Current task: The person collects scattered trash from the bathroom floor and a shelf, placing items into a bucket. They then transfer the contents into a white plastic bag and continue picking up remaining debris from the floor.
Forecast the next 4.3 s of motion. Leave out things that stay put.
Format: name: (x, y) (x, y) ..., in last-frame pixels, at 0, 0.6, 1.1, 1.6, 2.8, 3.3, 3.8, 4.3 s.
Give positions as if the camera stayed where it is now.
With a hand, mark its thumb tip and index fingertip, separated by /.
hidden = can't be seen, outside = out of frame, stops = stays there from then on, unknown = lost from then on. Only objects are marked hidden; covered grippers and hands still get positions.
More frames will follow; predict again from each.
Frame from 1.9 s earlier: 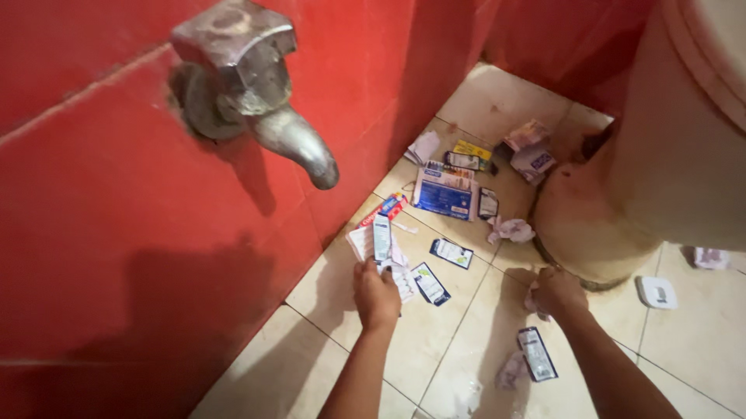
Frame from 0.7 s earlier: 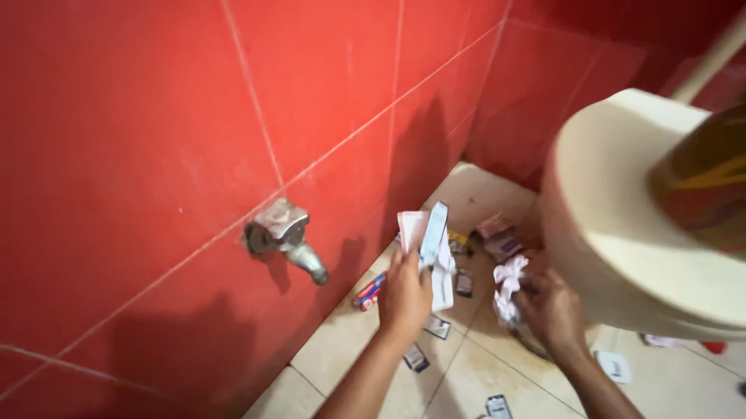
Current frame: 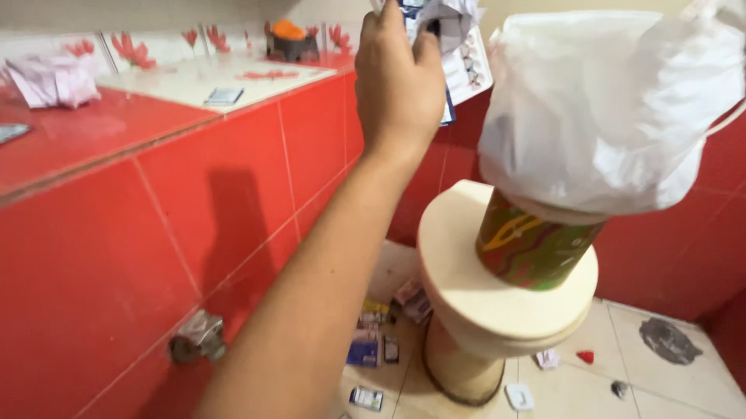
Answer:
bunch of wrappers with white plastic tray: (449, 52) (472, 148) (482, 161) (663, 168) (703, 407) outside outside outside
green patterned bucket: (536, 239) (531, 235) (533, 246) (676, 278) hidden hidden hidden hidden
white plastic bag: (606, 111) (575, 115) (581, 143) outside outside outside outside outside
left hand: (426, 34)/(404, 5) (455, 151)/(452, 138) (476, 164)/(475, 150) (632, 170)/(624, 159) outside/(651, 418) outside outside/(632, 416) outside/(607, 417)
right hand: (612, 36)/(609, 21) (618, 123)/(620, 131) (627, 168)/(611, 170) (736, 179)/(723, 162) outside outside outside outside

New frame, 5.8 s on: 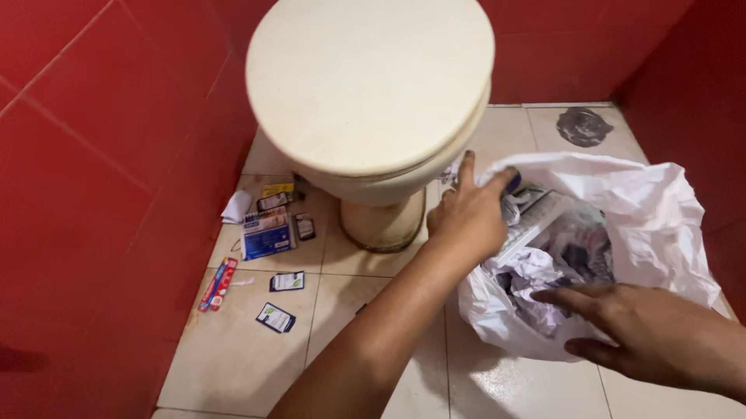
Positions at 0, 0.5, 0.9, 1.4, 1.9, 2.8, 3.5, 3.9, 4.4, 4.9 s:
white plastic bag: (589, 250) (581, 252) (594, 261) (495, 312) (596, 267) (602, 272) (576, 271) stops
dark-edged sachet: (369, 320) (369, 320) (369, 320) (369, 320) (369, 320) (369, 320) (369, 320) (362, 317) (353, 297) (607, 187)
small crumpled paper scrap: (357, 338) (357, 338) (357, 338) (357, 338) (357, 338) (357, 338) hidden hidden (333, 348) (572, 205)
left hand: (488, 224)/(513, 168) (474, 268)/(484, 211) (527, 262)/(510, 160) (516, 250)/(513, 225) (578, 211)/(587, 173) (505, 234)/(521, 208) (444, 246)/(469, 218) (354, 333)/(353, 312) (367, 349)/(360, 335) (543, 254)/(548, 222)
right hand: (567, 349)/(540, 296) (627, 225)/(618, 196) (633, 185)/(600, 177) (592, 193)/(578, 187) outside/(700, 135) (654, 240)/(645, 217) (571, 308)/(560, 295) (361, 307)/(376, 293) (368, 298)/(372, 294) (610, 216)/(623, 185)

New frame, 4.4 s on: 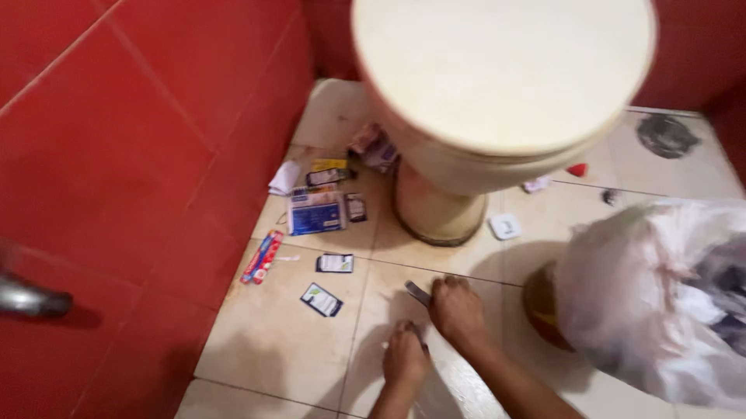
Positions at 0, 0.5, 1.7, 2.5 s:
dark-edged sachet: (418, 293) outside hidden outside
small crumpled paper scrap: (390, 345) outside hidden hidden
left hand: (424, 349)/(414, 333) outside outside (737, 215)/outside
right hand: (435, 297)/(438, 292) outside (699, 296)/(709, 288) outside

